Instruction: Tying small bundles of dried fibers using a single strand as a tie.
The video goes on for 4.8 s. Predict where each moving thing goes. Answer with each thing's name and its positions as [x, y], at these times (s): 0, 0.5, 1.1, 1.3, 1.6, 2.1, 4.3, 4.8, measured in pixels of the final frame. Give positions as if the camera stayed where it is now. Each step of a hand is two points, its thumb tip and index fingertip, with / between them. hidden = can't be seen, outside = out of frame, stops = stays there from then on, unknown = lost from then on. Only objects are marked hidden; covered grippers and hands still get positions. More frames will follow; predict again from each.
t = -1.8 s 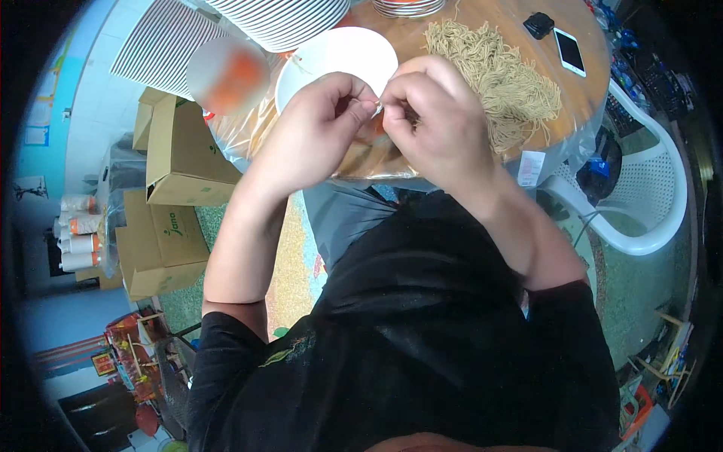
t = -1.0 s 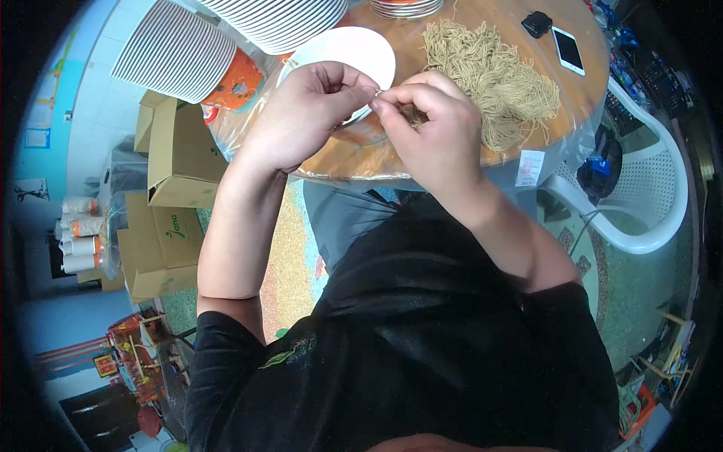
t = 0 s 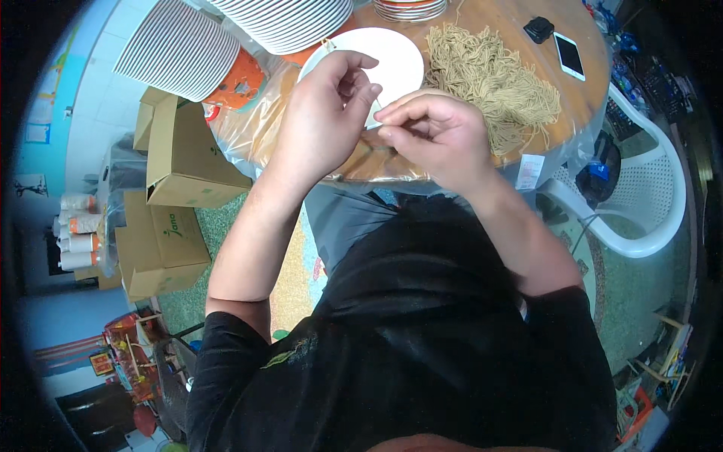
orange paper bucket with white interior: [375, 72] [372, 69] [360, 92] [362, 99] [356, 86] [348, 80] [367, 70] [356, 79]
tan twine strand: [378, 108] [375, 96] [400, 82] [408, 94] [416, 99] [407, 112] [407, 98] [320, 86]
left hand: [375, 89]/[370, 66] [368, 90]/[362, 61] [389, 99]/[404, 57] [389, 113]/[415, 70] [392, 125]/[416, 81] [398, 121]/[415, 78] [395, 126]/[395, 106] [383, 140]/[374, 121]
right hand: [391, 130]/[387, 122] [389, 96]/[388, 89] [399, 103]/[392, 102] [405, 112]/[396, 109] [408, 116]/[400, 117] [411, 125]/[414, 116] [586, 419]/[568, 345] [596, 390]/[601, 358]

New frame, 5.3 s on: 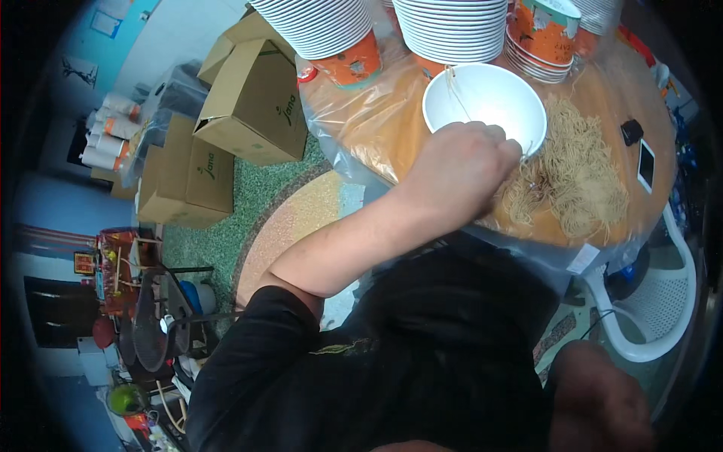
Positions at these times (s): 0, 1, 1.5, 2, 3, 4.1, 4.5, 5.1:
orange paper bucket with white interior: [483, 110] [568, 122] outside outside outside stops
orange paper bucket with white interior: hidden outside outside outside outside outside [494, 83] [464, 115]
left hand: [500, 182]/[500, 166] [495, 206]/[495, 161] [480, 180]/[470, 146] [471, 178]/[461, 150] [477, 175]/[467, 151] [471, 169]/[461, 145] [407, 130]/[420, 121] [457, 169]/[454, 147]
right hand: [449, 356]/[493, 296] [607, 194]/[600, 148] unknown

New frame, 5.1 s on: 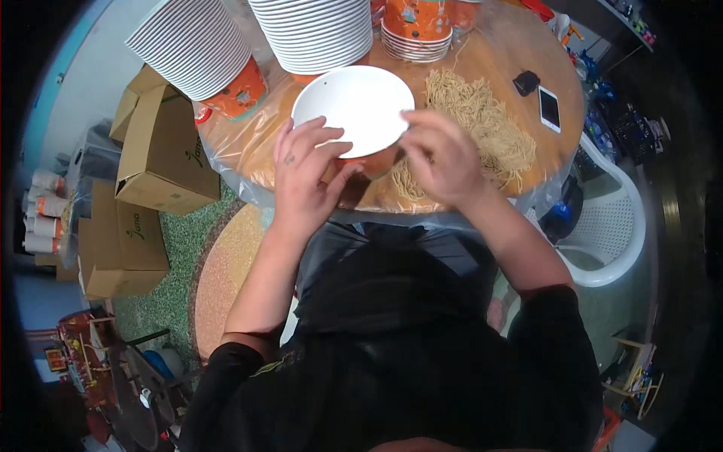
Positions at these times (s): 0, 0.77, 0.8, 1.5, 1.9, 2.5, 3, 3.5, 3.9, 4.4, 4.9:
tan twine strand: hidden [408, 191] [407, 192] [390, 192] [391, 197] [378, 182] [374, 199] [343, 196] [351, 222] [358, 228] [369, 225]
left hand: [356, 167]/[347, 147] [370, 207]/[367, 191] [379, 212]/[378, 194] [386, 197]/[384, 191] [375, 204]/[376, 191] [335, 199]/[336, 193] [343, 211]/[346, 205] [287, 213]/[284, 210] [319, 229]/[319, 225] [351, 229]/[345, 210] [366, 226]/[366, 217]
right hand: [409, 143]/[410, 133] [420, 194]/[425, 188] [421, 194]/[426, 189] [431, 187]/[433, 172] [415, 200]/[411, 194] [444, 166]/[443, 162] [400, 195]/[394, 184] [437, 171]/[441, 169] [385, 243]/[380, 205] [370, 232]/[375, 224] [374, 227]/[377, 223]

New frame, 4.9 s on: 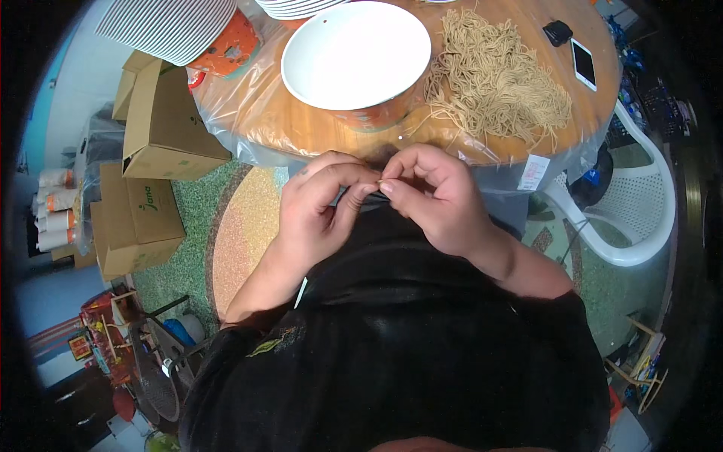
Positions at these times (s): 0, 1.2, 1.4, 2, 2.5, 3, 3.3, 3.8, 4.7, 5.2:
orange paper bucket with white interior: [357, 62] [360, 52] [358, 47] [359, 42] [370, 42] [356, 50] [367, 46] [366, 48] [373, 45] [363, 32]
tan twine strand: [378, 184] [407, 110] [405, 109] [399, 106] [392, 98] [397, 107] [405, 95] [388, 112] [421, 89] [406, 78]
left hand: [376, 186]/[374, 176] [383, 113]/[390, 93] [383, 98]/[390, 87] [386, 96]/[387, 93] [379, 80]/[373, 80] [395, 95]/[367, 109] [397, 97]/[390, 101] [381, 82]/[382, 77] [403, 95]/[403, 83] [402, 84]/[397, 75]
right hand: [385, 187]/[388, 182] [410, 118]/[422, 115] [408, 118]/[419, 116] [401, 113]/[413, 112] [395, 113]/[403, 111] [397, 112]/[404, 109] [393, 116]/[402, 110] [408, 127]/[411, 121] [444, 78]/[454, 70] [422, 68]/[425, 53]

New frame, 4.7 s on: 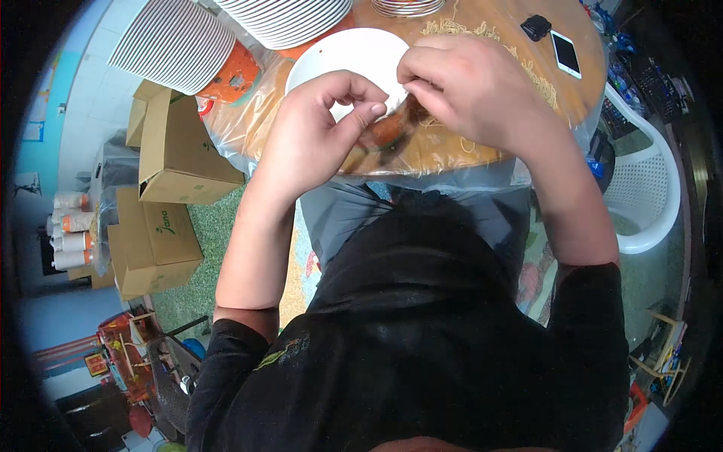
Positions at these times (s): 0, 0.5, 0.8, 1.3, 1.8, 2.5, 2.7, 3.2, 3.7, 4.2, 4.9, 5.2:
orange paper bucket with white interior: [352, 66] [344, 55] [349, 57] [363, 58] [364, 55] [361, 63] [359, 64] [359, 66] [354, 51] [365, 54] stops
tan twine strand: [396, 99] [382, 91] [389, 93] [394, 80] [395, 86] hidden hidden hidden [389, 127] [400, 81] stops
left hand: [381, 106]/[381, 96] [380, 97]/[376, 90] [386, 96]/[383, 98] [386, 95]/[383, 95] [386, 97]/[384, 94] [383, 107]/[386, 100] [380, 106]/[381, 101] [371, 122]/[370, 119] [395, 94]/[386, 92] [393, 89]/[387, 90] [388, 80]/[388, 81] [385, 82]/[390, 79]
right hand: [416, 86]/[424, 77] [393, 80]/[393, 66] [390, 85]/[387, 73] [399, 110]/[413, 101] [393, 108]/[395, 104] [400, 99]/[392, 98] [406, 93]/[401, 81] [413, 73]/[413, 70] [403, 86]/[396, 74] [392, 126]/[388, 116] [393, 107]/[394, 105] [393, 98]/[390, 104]

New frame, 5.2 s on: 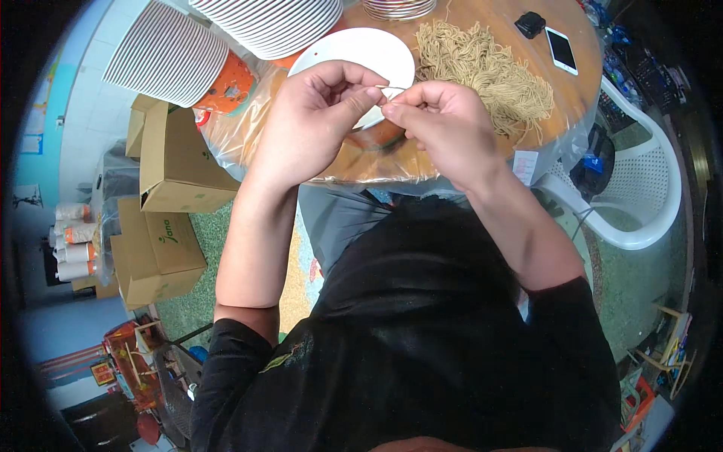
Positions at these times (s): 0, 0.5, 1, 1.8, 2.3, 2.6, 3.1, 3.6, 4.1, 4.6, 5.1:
orange paper bucket with white interior: [356, 59] [356, 70] [347, 56] [357, 65] [356, 67] [354, 61] [358, 65] [357, 72] [356, 84] [345, 98] [345, 97]
tan twine strand: [391, 90] [380, 95] [394, 95] [378, 102] [388, 93] [388, 94] [401, 136] [415, 124] [396, 118] [369, 156] [387, 152]
left hand: [378, 90]/[383, 87] [376, 96]/[385, 74] [380, 91]/[380, 94] [373, 89]/[374, 80] [378, 89]/[385, 78] [385, 89]/[390, 89] [378, 92]/[369, 99] [397, 115]/[392, 102] [347, 130]/[340, 128] [313, 146]/[307, 146] [341, 149]/[310, 141]
right hand: [386, 106]/[384, 111] [388, 103]/[388, 106] [397, 104]/[404, 88] [389, 101]/[380, 99] [396, 94]/[399, 88] [399, 95]/[403, 88] [420, 162]/[422, 161] [428, 140]/[437, 132] [458, 115]/[454, 103] [408, 152]/[417, 121] [466, 166]/[463, 164]

